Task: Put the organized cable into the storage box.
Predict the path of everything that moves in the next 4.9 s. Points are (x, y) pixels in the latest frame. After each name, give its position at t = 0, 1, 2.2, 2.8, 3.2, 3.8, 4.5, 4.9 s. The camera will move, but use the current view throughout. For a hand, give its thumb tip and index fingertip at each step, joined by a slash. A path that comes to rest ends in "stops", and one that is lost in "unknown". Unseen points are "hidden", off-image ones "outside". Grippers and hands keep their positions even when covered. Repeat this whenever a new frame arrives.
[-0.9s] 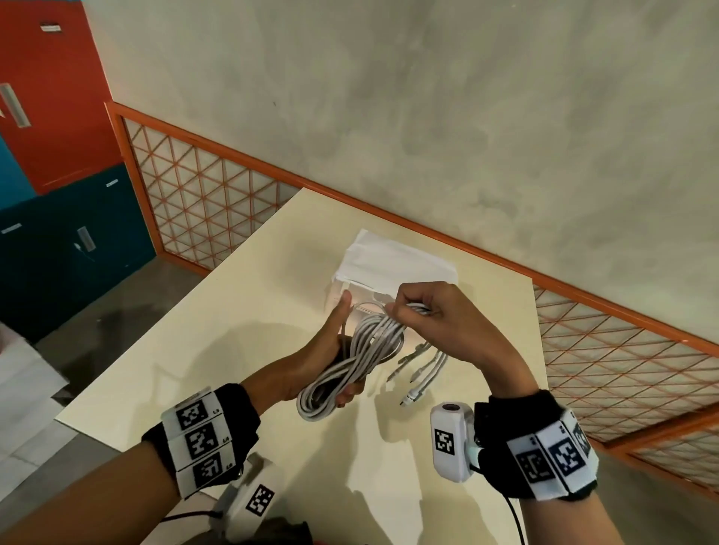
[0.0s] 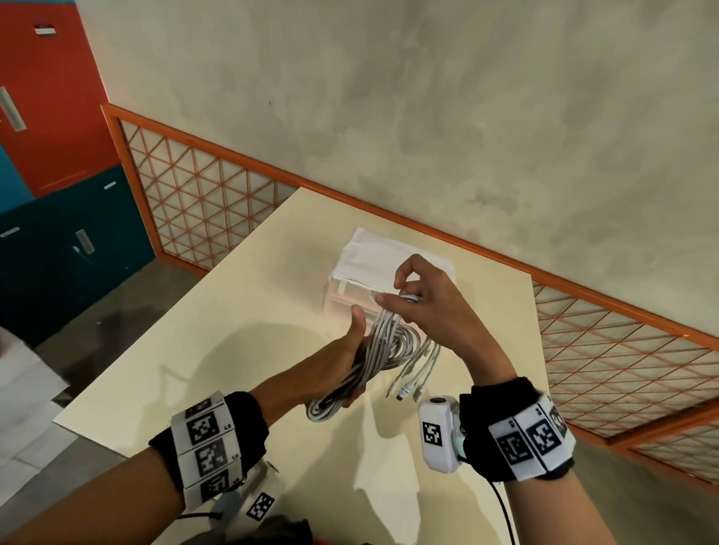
coiled white cable bundle: (371, 357) (352, 316) (348, 333) (361, 330) (361, 329) (346, 346) (368, 362) (408, 379)
left hand: (368, 307)/(370, 379) (366, 288)/(374, 311) (369, 306)/(382, 321) (384, 317)/(388, 300) (385, 316)/(390, 299) (351, 269)/(342, 298) (374, 294)/(370, 318) (359, 309)/(379, 325)
right hand: (374, 295)/(399, 288) (373, 303)/(383, 272) (368, 302)/(379, 264) (339, 346)/(334, 340) (340, 340)/(347, 333) (336, 364)/(355, 372) (347, 366)/(366, 385) (390, 384)/(400, 401)

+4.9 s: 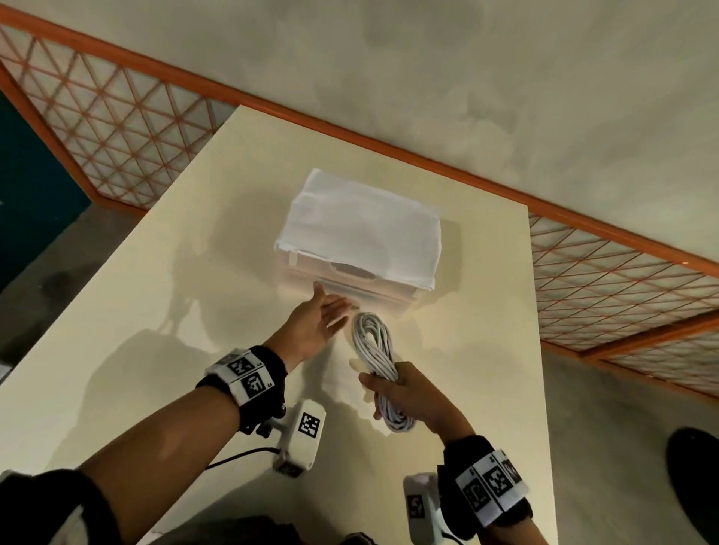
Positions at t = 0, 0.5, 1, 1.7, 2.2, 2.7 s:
coiled white cable bundle: (382, 369) (394, 377) (342, 315) (352, 310) stops
clear plastic storage box drawer: (351, 294) (340, 306) (325, 325) (326, 322) (327, 322) (331, 317)
left hand: (320, 281)/(347, 295) (321, 299)/(342, 317) (312, 332)/(334, 350) (312, 333)/(337, 353) (313, 333)/(337, 352) (314, 326)/(336, 343)
right hand: (360, 377)/(372, 396) (373, 394)/(392, 403) (342, 337)/(329, 308) (335, 316)/(348, 308) (330, 312)/(377, 284) (332, 309)/(379, 291)

